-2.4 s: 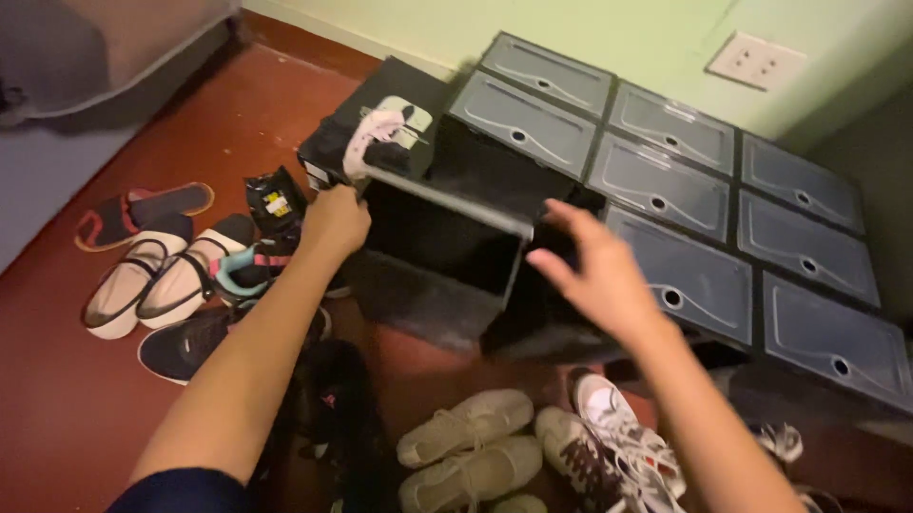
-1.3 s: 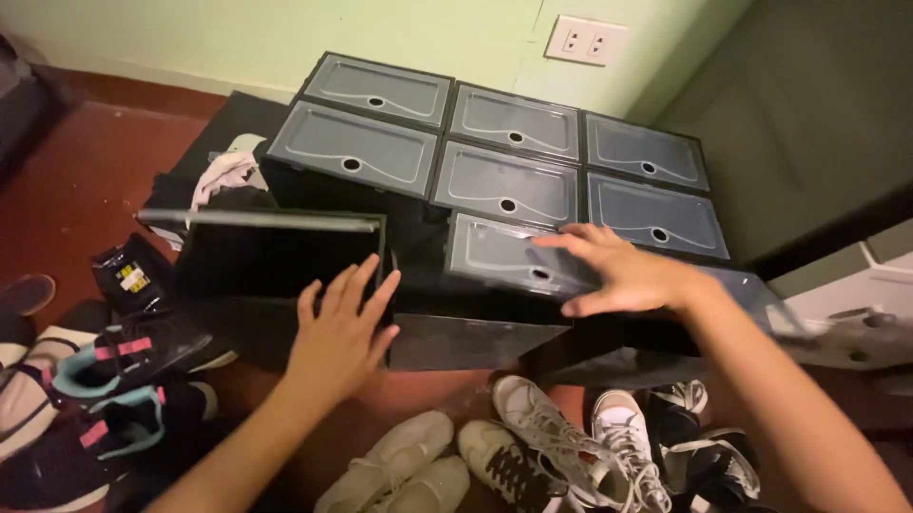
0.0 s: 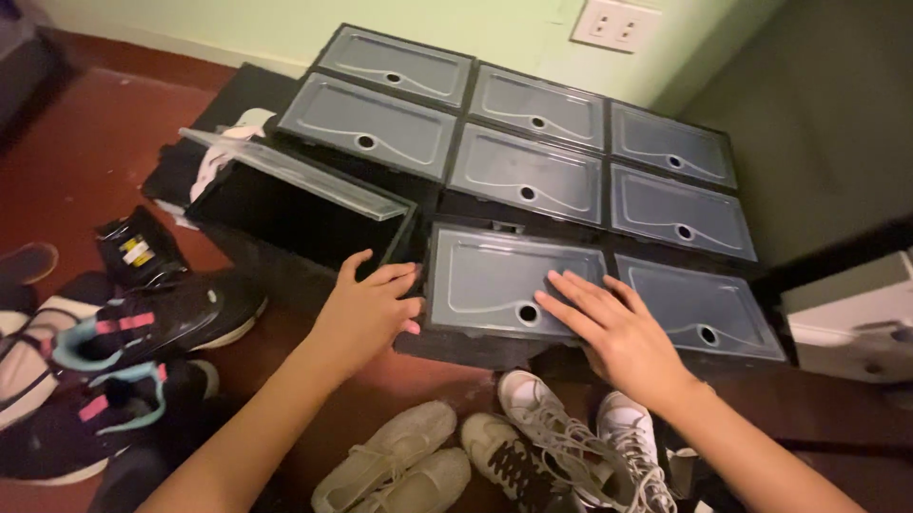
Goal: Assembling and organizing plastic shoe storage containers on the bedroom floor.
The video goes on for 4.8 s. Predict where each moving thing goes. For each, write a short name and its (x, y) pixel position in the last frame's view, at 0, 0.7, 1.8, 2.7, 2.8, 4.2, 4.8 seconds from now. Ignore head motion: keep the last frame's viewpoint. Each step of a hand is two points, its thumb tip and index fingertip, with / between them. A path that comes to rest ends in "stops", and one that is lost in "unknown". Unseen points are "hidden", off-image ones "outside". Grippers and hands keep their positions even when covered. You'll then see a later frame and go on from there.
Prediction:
black shoe box with clear lid: (514, 292) (507, 282) (498, 282) stops
left hand: (412, 328)/(408, 309) (434, 308)/(409, 303) (425, 296)/(410, 261) (429, 269)/(412, 241) (452, 300)/(445, 276) (451, 319)/(443, 312) (405, 316)/(430, 294)
right hand: (598, 347)/(541, 294) (516, 343)/(516, 316) (573, 205)/(572, 188) (511, 341)/(510, 316) (515, 339)/(515, 319) (561, 336)/(558, 318) (509, 345)/(505, 314)

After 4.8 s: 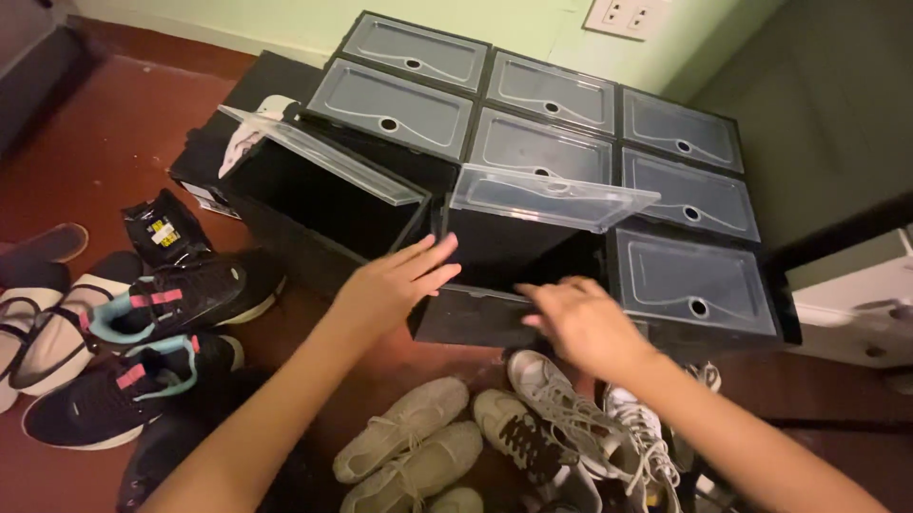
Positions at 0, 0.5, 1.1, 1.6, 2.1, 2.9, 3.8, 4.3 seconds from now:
left hand: (432, 292)/(456, 271) (432, 288)/(434, 265) (452, 216)/(448, 205) (446, 217)/(446, 196) (451, 210)/(448, 195) (445, 215)/(438, 191) (467, 198)/(475, 190) (466, 206)/(464, 185)
right hand: (532, 322)/(528, 292) (480, 305)/(466, 282) (479, 299)/(468, 276) (480, 309)/(464, 286) (629, 259)/(628, 200) (587, 234)/(595, 224) (585, 236)/(585, 216) (591, 288)/(609, 274)

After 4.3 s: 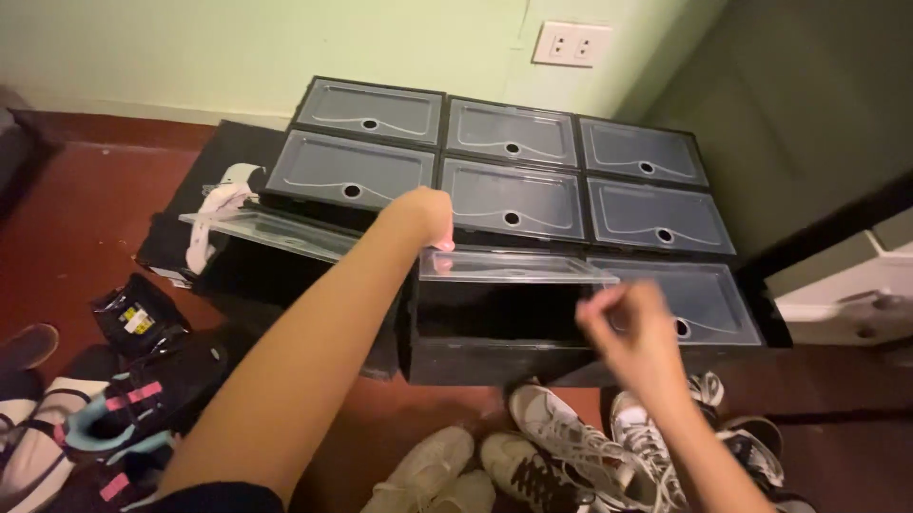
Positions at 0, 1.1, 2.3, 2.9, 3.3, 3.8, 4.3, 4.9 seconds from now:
black shoe box with clear lid: (499, 313) (508, 310) (503, 309) (503, 305) (502, 317) (493, 305) (483, 303) (476, 301)
left hand: (442, 252)/(438, 231) (431, 241)/(422, 225) (424, 248)/(454, 240) (510, 248)/(524, 244) (568, 264)/(596, 260) (579, 262)/(577, 256) (572, 259)/(569, 255) (573, 253)/(559, 260)
right hand: (575, 323)/(591, 307) (431, 248)/(432, 251) (474, 253)/(476, 252) (520, 247)/(514, 249) (606, 323)/(583, 301) (583, 361)/(576, 345) (565, 334)/(542, 332) (557, 351)/(565, 316)

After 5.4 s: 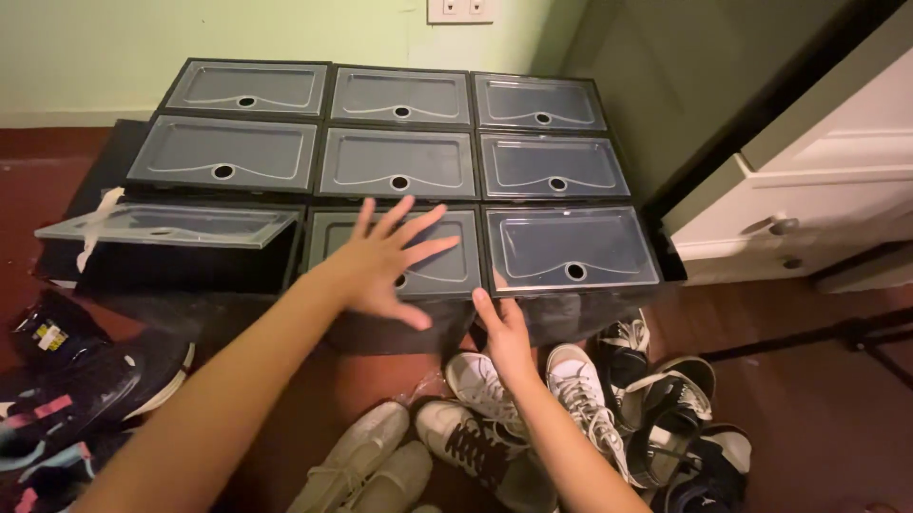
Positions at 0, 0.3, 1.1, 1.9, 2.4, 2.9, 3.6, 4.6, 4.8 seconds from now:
black shoe box with clear lid: (394, 268) (397, 267) (389, 265) (389, 264) (386, 262) (379, 257) stops
left hand: (425, 322)/(457, 235) (405, 313)/(442, 248) (520, 311)/(497, 214) (506, 313)/(494, 204) (493, 319)/(507, 205) (494, 309)/(511, 197) (487, 304)/(500, 194) (492, 306)/(498, 200) (494, 307)/(498, 193)
right hand: (479, 294)/(478, 269) (483, 294)/(482, 271) (617, 308)/(606, 294) (527, 306)/(521, 296) (528, 315)/(514, 303) (671, 284)/(647, 262) (485, 407)/(486, 358) (564, 299)/(569, 273) (565, 299)/(581, 264)

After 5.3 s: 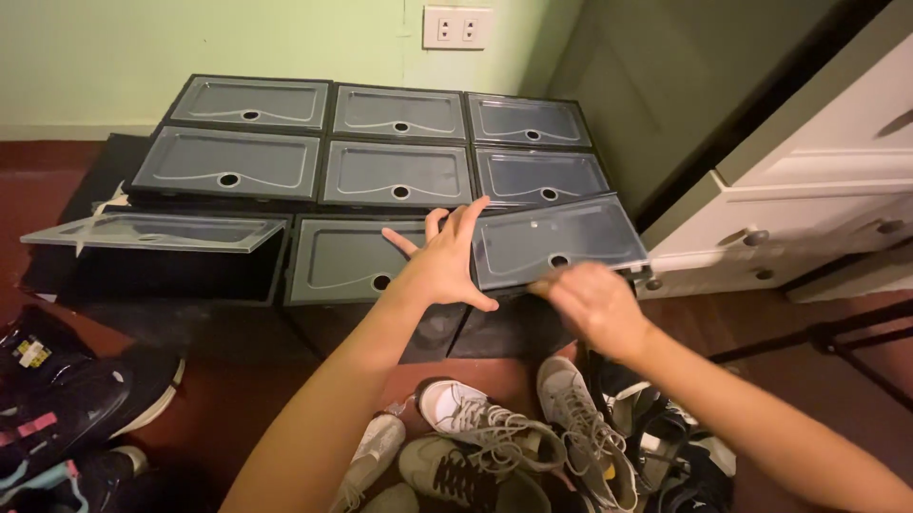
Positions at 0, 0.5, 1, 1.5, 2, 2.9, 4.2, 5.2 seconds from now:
black shoe box with clear lid: (551, 259) (548, 261) (555, 269) (547, 271) (547, 273) (552, 279) (548, 284) (550, 276)
left hand: (492, 312)/(481, 200) (496, 312)/(483, 203) (496, 252)/(471, 214) (477, 233)/(480, 227) (479, 236)/(475, 221) (468, 239)/(470, 208) (461, 236)/(458, 227) (462, 223)/(456, 222)
right hand: (553, 299)/(546, 290) (551, 292)/(558, 271) (543, 218)/(553, 184) (469, 311)/(481, 283) (488, 305)/(480, 286) (476, 232)/(477, 239) (468, 265)/(467, 261) (487, 317)/(491, 298)

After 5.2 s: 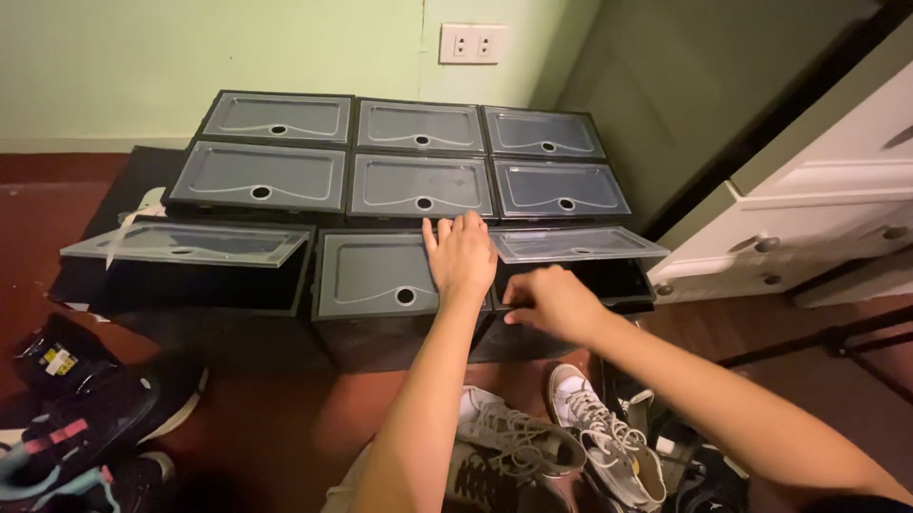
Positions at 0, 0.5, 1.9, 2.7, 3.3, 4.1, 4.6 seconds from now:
left hand: (483, 229)/(476, 228) (481, 228)/(478, 227) (462, 227)/(468, 219) (467, 232)/(469, 226) (470, 231)/(468, 227) (479, 254)/(476, 230) (478, 244)/(473, 230)
right hand: (509, 321)/(512, 303) (485, 319)/(499, 305) (481, 247)/(487, 260) (479, 247)/(481, 249) (487, 287)/(485, 286) (486, 285)/(485, 288) (494, 310)/(486, 288)

